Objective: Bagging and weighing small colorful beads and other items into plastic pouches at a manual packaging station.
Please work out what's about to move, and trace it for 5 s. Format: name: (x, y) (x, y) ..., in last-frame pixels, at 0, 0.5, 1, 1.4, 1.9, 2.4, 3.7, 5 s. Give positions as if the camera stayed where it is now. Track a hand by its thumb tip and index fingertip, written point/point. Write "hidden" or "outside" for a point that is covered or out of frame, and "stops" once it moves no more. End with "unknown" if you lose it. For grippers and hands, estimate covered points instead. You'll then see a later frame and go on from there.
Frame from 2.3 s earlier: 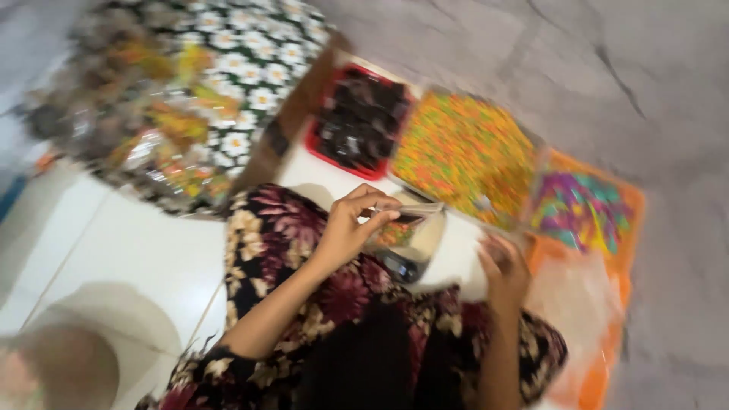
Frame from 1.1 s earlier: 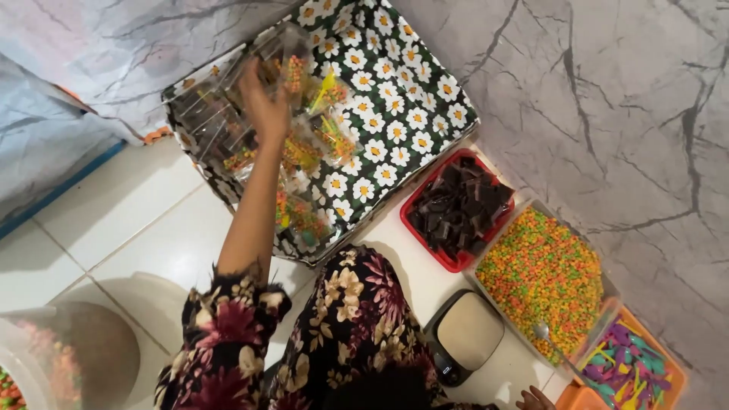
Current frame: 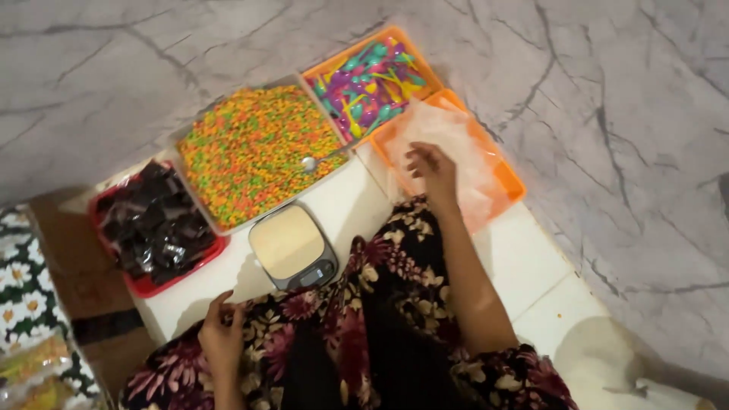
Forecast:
small clear zip pouch: hidden hidden hidden hidden hidden (495, 174) (290, 307) (299, 278)
left hand: (241, 309)/(230, 293) (257, 305)/(247, 295) (259, 308)/(249, 297) (258, 309)/(248, 298) (257, 308)/(248, 297) (271, 322)/(257, 308) (300, 299)/(264, 284) (321, 286)/(313, 256)
right hand: (416, 161)/(414, 148) (409, 200)/(409, 181) (419, 191)/(413, 172) (447, 186)/(445, 180) (457, 213)/(475, 180) (502, 169)/(496, 161) (298, 293)/(287, 286) (317, 280)/(324, 275)

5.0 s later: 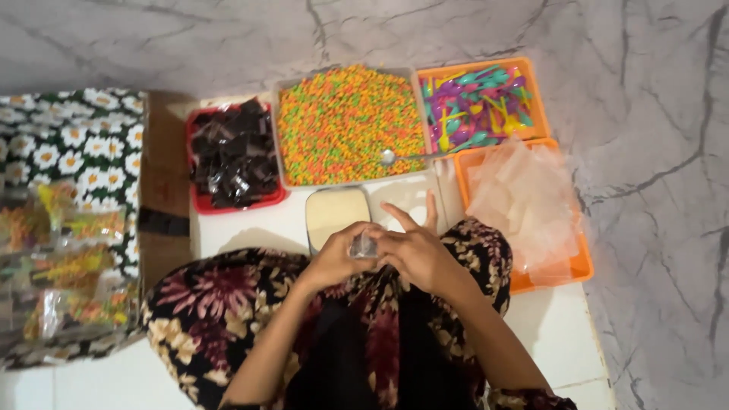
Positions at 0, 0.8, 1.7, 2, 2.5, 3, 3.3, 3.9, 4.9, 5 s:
small clear zip pouch: (364, 247) (412, 183) (372, 230) (350, 237) (330, 228) (346, 200) (350, 184) (352, 145) (345, 154) (341, 156)
small yellow plastic spoon: hidden hidden (397, 193) (349, 232) (331, 228) (346, 198) (350, 184) hidden hidden hidden
metal spoon: (408, 157) (408, 157) (408, 157) (408, 157) (408, 157) (414, 158) (390, 157) (398, 124) (409, 148) (404, 145)
left hand: (378, 264)/(383, 235) (434, 194)/(415, 168) (391, 243)/(380, 208) (368, 250)/(361, 212) (345, 238)/(331, 203) (365, 208)/(346, 181) (370, 195)/(347, 163) (371, 160)/(346, 129) (360, 163)/(338, 135) (358, 167)/(335, 135)
right hand: (381, 256)/(391, 256) (458, 140)/(459, 134) (402, 190)/(421, 161) (355, 234)/(351, 235) (394, 180)/(393, 172) (435, 152)/(434, 145) (407, 153)/(405, 146) (433, 104)/(431, 93) (432, 139)/(429, 132) (432, 136)/(431, 129)

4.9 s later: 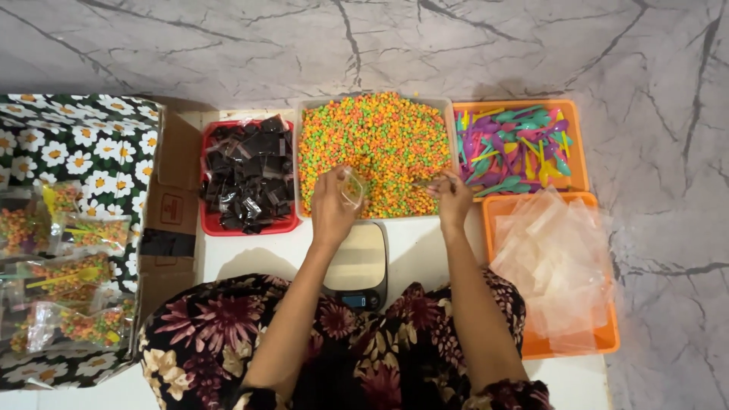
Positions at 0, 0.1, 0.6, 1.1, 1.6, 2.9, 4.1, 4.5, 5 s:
small clear zip pouch: (352, 190) (348, 191) (369, 175) (363, 168) (343, 181) (356, 197) (354, 253) stops
metal spoon: (419, 183) (415, 180) (417, 160) (452, 168) (423, 186) (427, 196) (426, 185) stops
left hand: (367, 201)/(346, 169) (364, 204)/(344, 169) (386, 186)/(365, 154) (386, 179)/(361, 141) (365, 200)/(339, 155) (360, 196)/(353, 174) (294, 262)/(279, 242) (300, 267)/(286, 247) (300, 269)/(287, 250)
right hand: (444, 179)/(443, 171) (445, 175)/(445, 168) (453, 147)/(454, 133) (476, 167)/(478, 149) (454, 180)/(456, 172) (447, 204)/(460, 190) (388, 246)/(393, 241) (392, 248)/(405, 233) (402, 243)/(411, 231)

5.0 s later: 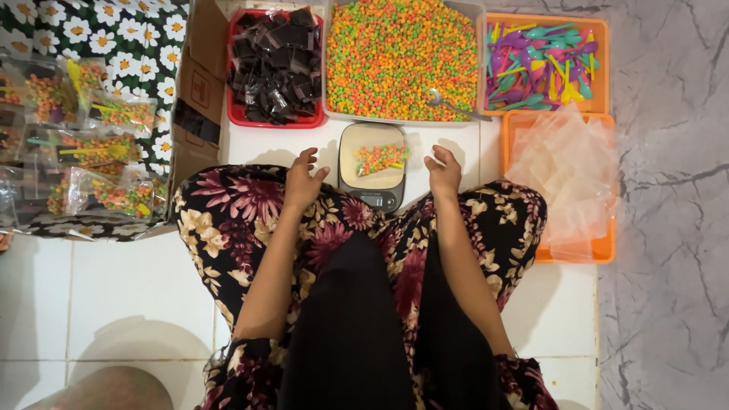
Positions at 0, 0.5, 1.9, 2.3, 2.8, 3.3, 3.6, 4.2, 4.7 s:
small clear zip pouch: (383, 158) (383, 158) (327, 97) (326, 97) (345, 115) (385, 139) (392, 138) (400, 142) (402, 144)
small dark brown sachet: hidden hidden (285, 90) (296, 70) (346, 110) (389, 133) (395, 130) (404, 134) (404, 141)
left hand: (328, 170)/(315, 150) (333, 174)/(318, 159) (306, 108)/(305, 103) (293, 68)/(294, 65) (340, 97)/(341, 90) (380, 120)/(382, 115) (384, 119)/(388, 114) (398, 126)/(403, 123) (401, 143)/(397, 142)
right hand: (426, 157)/(436, 146) (424, 158)/(434, 147) (342, 95)/(338, 94) (339, 96)/(334, 96) (363, 110)/(360, 111) (405, 139)/(402, 140) (413, 144)/(408, 145) (418, 147)/(414, 148) (420, 147)/(416, 149)

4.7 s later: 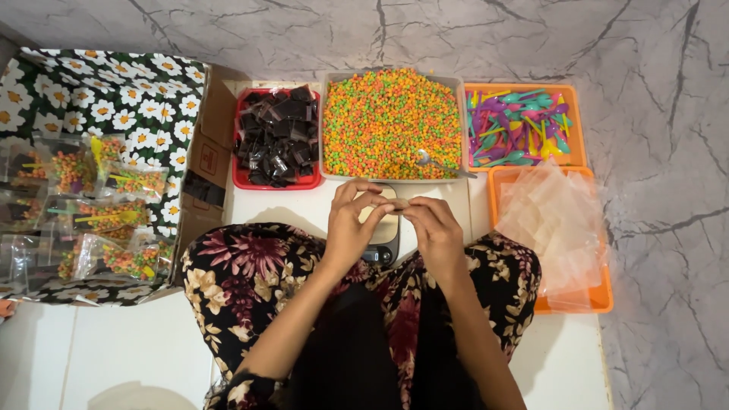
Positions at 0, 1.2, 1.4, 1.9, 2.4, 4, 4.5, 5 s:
small clear zip pouch: (393, 208) (390, 236) (389, 237) (391, 244) (393, 250) (304, 203) (137, 205) (177, 212)
small dark brown sachet: (394, 205) hidden hidden (391, 241) (393, 244) (299, 197) (123, 206) (166, 208)
left hand: (392, 207)/(388, 206) (387, 228)/(393, 228) (390, 230)/(396, 230) (396, 240)/(395, 224) (399, 244)/(396, 228) (254, 205)/(250, 196) (48, 230)/(37, 232) (100, 228)/(81, 219)
right hand: (409, 210)/(406, 212) (391, 245)/(387, 243) (395, 243)/(387, 243) (399, 241)/(401, 221) (402, 242)/(410, 227) (492, 234)/(496, 217) unknown

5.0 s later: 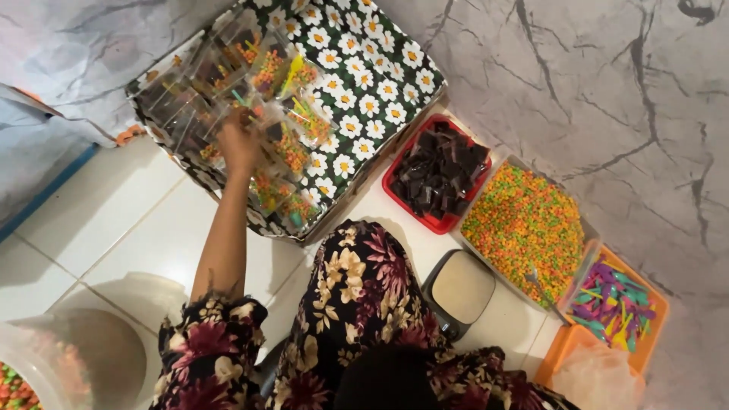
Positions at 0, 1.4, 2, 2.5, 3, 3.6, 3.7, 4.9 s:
large clear plastic bag: hidden hidden hidden hidden outside (613, 391) (597, 373) outside
left hand: (256, 130)/(251, 113) (321, 285)/(336, 279) unknown
right hand: (579, 404)/(594, 379) outside outside outside outside outside outside outside

